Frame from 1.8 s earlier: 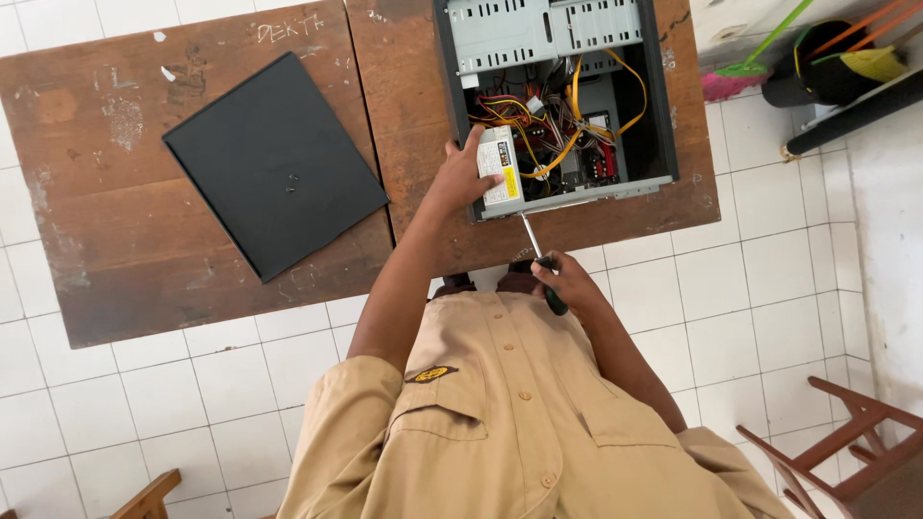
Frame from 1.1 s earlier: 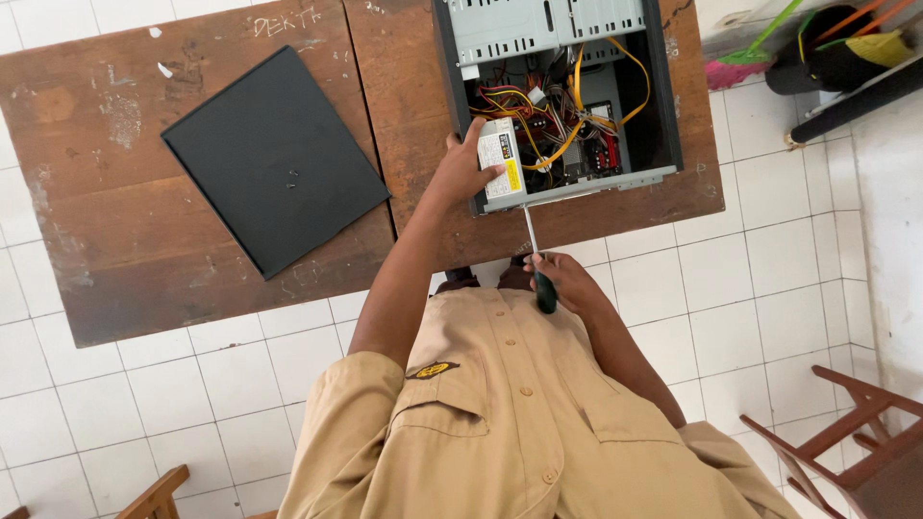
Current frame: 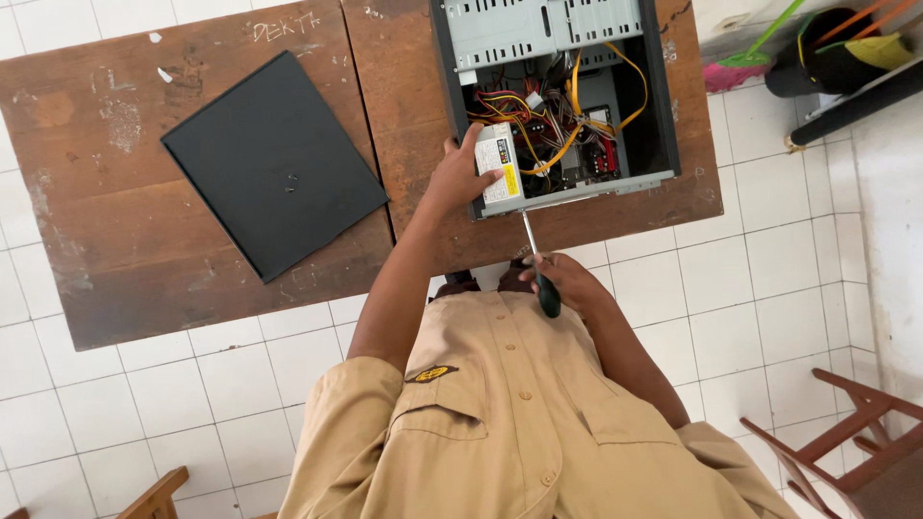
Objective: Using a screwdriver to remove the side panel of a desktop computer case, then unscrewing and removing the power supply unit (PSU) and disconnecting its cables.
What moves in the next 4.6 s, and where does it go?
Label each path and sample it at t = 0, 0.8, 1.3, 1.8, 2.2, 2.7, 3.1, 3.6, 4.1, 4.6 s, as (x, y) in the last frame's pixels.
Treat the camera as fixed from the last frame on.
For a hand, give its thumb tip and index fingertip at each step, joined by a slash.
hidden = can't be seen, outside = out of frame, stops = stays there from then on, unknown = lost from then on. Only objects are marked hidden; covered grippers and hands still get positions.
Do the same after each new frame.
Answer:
green-handled screwdriver: (538, 264) (537, 261) (536, 263) (537, 262) (544, 261) (540, 262) (540, 259) (551, 245) (565, 243) (530, 271)
right hand: (535, 258)/(530, 274) (533, 258)/(528, 276) (536, 255)/(527, 272) (535, 266)/(531, 279) (529, 269)/(541, 274) (533, 265)/(535, 274) (539, 243)/(526, 254) (548, 219)/(541, 239) (553, 227)/(544, 235) (522, 256)/(513, 263)

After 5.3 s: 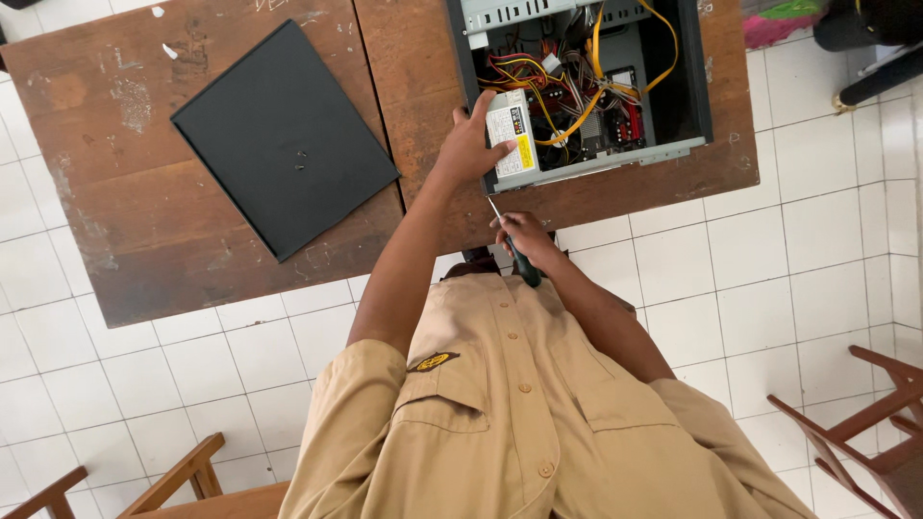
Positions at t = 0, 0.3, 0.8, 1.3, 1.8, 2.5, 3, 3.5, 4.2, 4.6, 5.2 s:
right hand: (499, 221)/(489, 235) (495, 225)/(486, 230) (490, 217)/(483, 226) (489, 215)/(479, 226) (484, 215)/(485, 229) (493, 258)/(485, 260) (489, 241)/(498, 260) (488, 251)/(498, 255) (494, 252)/(497, 251) (491, 256)/(500, 254) (490, 247)/(502, 253)

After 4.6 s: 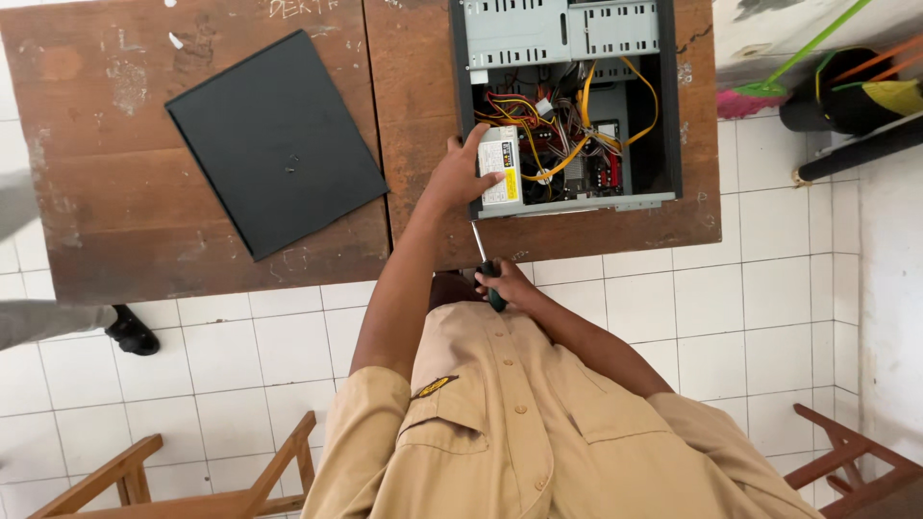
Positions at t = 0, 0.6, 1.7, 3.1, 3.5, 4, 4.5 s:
left hand: (510, 182)/(492, 128) (510, 181)/(493, 128) (511, 180)/(493, 122) (477, 222)/(477, 222) stops

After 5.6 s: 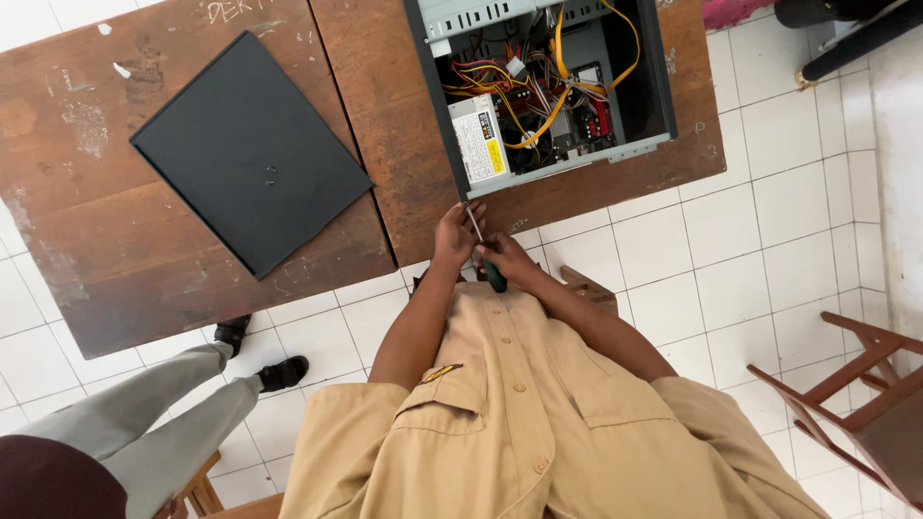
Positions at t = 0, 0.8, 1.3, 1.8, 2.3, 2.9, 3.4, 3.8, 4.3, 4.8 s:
green-handled screwdriver: (485, 251) (481, 251) (484, 255) (481, 255) (482, 242) (508, 224) (533, 209) (542, 200) stops
small metal screw: (466, 205) (466, 206) (461, 211) (371, 204) (304, 193) (306, 184) stops
left hand: (465, 206)/(467, 204) (465, 205)/(466, 204) (459, 209)/(466, 208) (369, 202)/(371, 199) (306, 189)/(299, 189) (341, 187)/(327, 175) (493, 173)/(487, 120) (509, 180)/(489, 113) (501, 187)/(511, 97) (486, 181)/(506, 132)
right hand: (469, 248)/(475, 244) (467, 244)/(469, 247) (473, 253)/(470, 252) (471, 259)/(470, 255) (472, 248)/(475, 241) (511, 240)/(506, 224) (534, 222)/(529, 209) (546, 213)/(539, 200) stops

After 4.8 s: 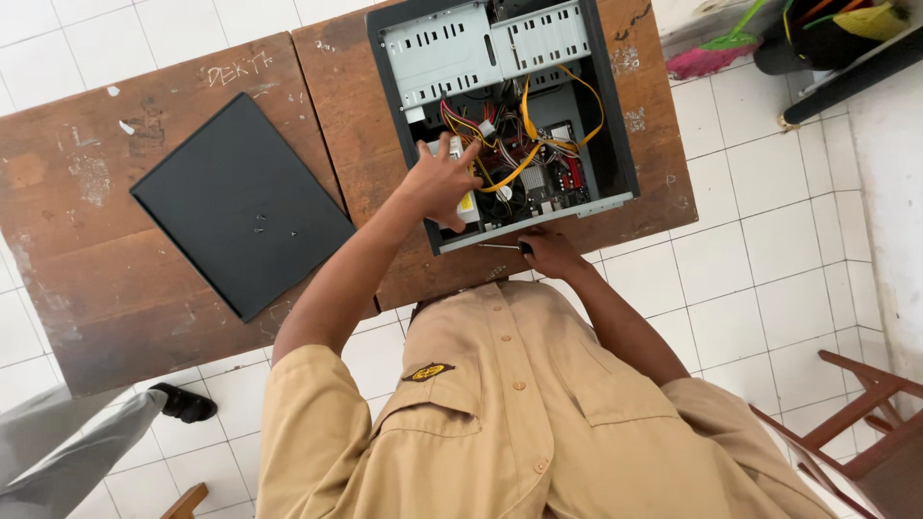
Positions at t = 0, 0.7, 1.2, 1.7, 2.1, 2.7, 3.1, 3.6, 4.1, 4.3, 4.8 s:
grey power supply unit: (451, 185) (452, 183) (448, 185) (452, 182) (451, 181) (455, 173) (452, 172) (437, 158) (437, 173) (435, 171) (437, 179)
left hand: (459, 236)/(479, 191) (470, 233)/(486, 176) (460, 235)/(482, 187) (471, 235)/(483, 183) (473, 234)/(483, 185) (482, 224)/(486, 180) (483, 207)/(486, 166) (451, 139)/(461, 115) (433, 192)/(453, 118) (419, 193)/(433, 111) (429, 221)/(433, 123)
right hand: (522, 259)/(515, 243) (519, 253)/(509, 237) (521, 252)/(514, 238) (519, 255)/(510, 239) (515, 248)/(517, 249) (515, 251)/(518, 244) (519, 255)/(516, 237) (517, 249)/(513, 234) (513, 253)/(515, 238) (521, 259)/(529, 242) (543, 241)/(540, 228)

